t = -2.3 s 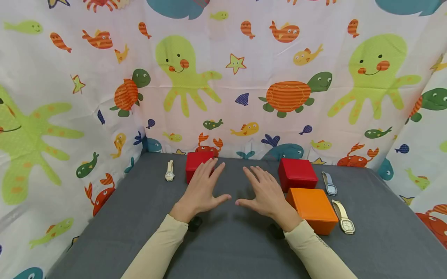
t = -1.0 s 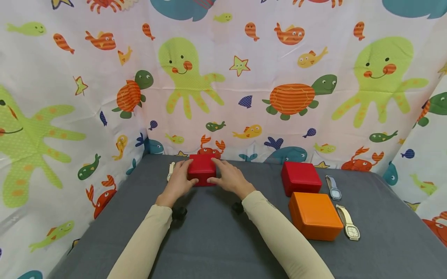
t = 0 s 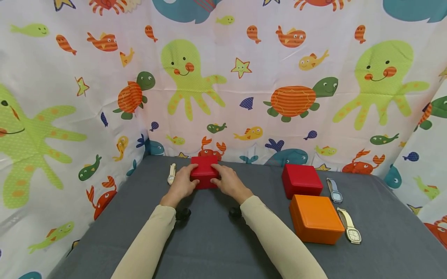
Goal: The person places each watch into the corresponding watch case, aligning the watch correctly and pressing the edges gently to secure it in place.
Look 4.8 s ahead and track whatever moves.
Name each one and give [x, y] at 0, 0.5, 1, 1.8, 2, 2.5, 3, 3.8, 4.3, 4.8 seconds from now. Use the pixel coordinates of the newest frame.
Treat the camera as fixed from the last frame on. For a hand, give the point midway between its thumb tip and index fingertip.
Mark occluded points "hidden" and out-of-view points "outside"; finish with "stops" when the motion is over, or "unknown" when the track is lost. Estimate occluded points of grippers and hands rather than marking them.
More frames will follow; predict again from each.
red watch box: [205, 172] [213, 175] [222, 180] [230, 185] stops
left hand: [201, 172] [210, 176] [219, 182] [225, 186] [222, 184] [222, 190] stops
right hand: [213, 173] [222, 176] [231, 181] [239, 187] [240, 186] [239, 186] [239, 185] [242, 181] [237, 187] [236, 192]

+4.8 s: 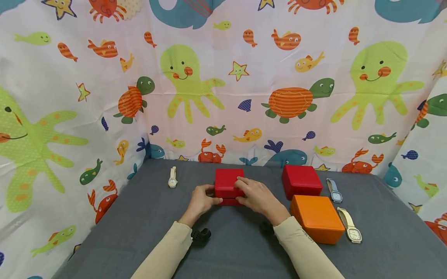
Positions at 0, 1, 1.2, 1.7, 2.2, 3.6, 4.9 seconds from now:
red watch box: [229, 188] [229, 187] [229, 186] [229, 185] [229, 183] [229, 180] [229, 176]
left hand: [221, 192] [221, 192] [221, 191] [221, 191] [221, 191] [219, 190] [180, 177]
right hand: [237, 193] [238, 186] [237, 181] [237, 173] [237, 162] [243, 154] [232, 188]

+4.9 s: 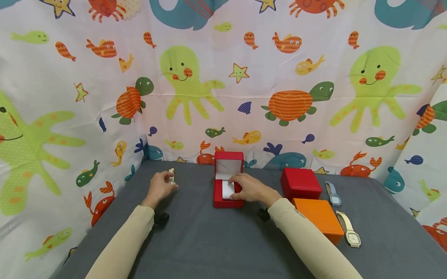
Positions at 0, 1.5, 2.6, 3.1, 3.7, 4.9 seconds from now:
cream round-faced watch: [172, 178] [181, 182] [220, 186] [225, 186] stops
left hand: [178, 179] [186, 181] [223, 185] [228, 186] stops

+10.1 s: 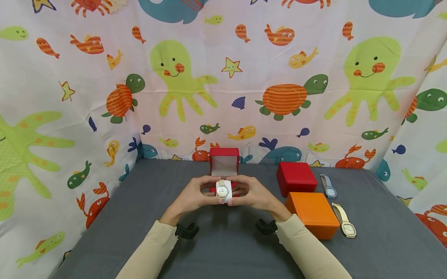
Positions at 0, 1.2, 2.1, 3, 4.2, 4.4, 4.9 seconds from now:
cream round-faced watch: [222, 191] [222, 191] [221, 189] [222, 188] [222, 181] stops
right hand: [229, 190] [228, 189] [226, 189] [228, 188] [225, 181] stops

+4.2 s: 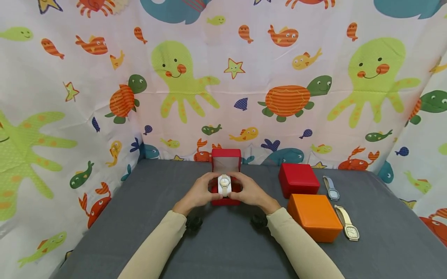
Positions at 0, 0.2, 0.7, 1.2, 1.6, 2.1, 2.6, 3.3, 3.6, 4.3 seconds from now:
red watch box: [226, 175] [226, 175] [226, 175] [226, 175] [226, 175] [226, 181] [226, 181] [226, 185] stops
right hand: [227, 183] [229, 183] [229, 185] [230, 185] [231, 184] [237, 155] [233, 155] [235, 170] [233, 177] [232, 192]

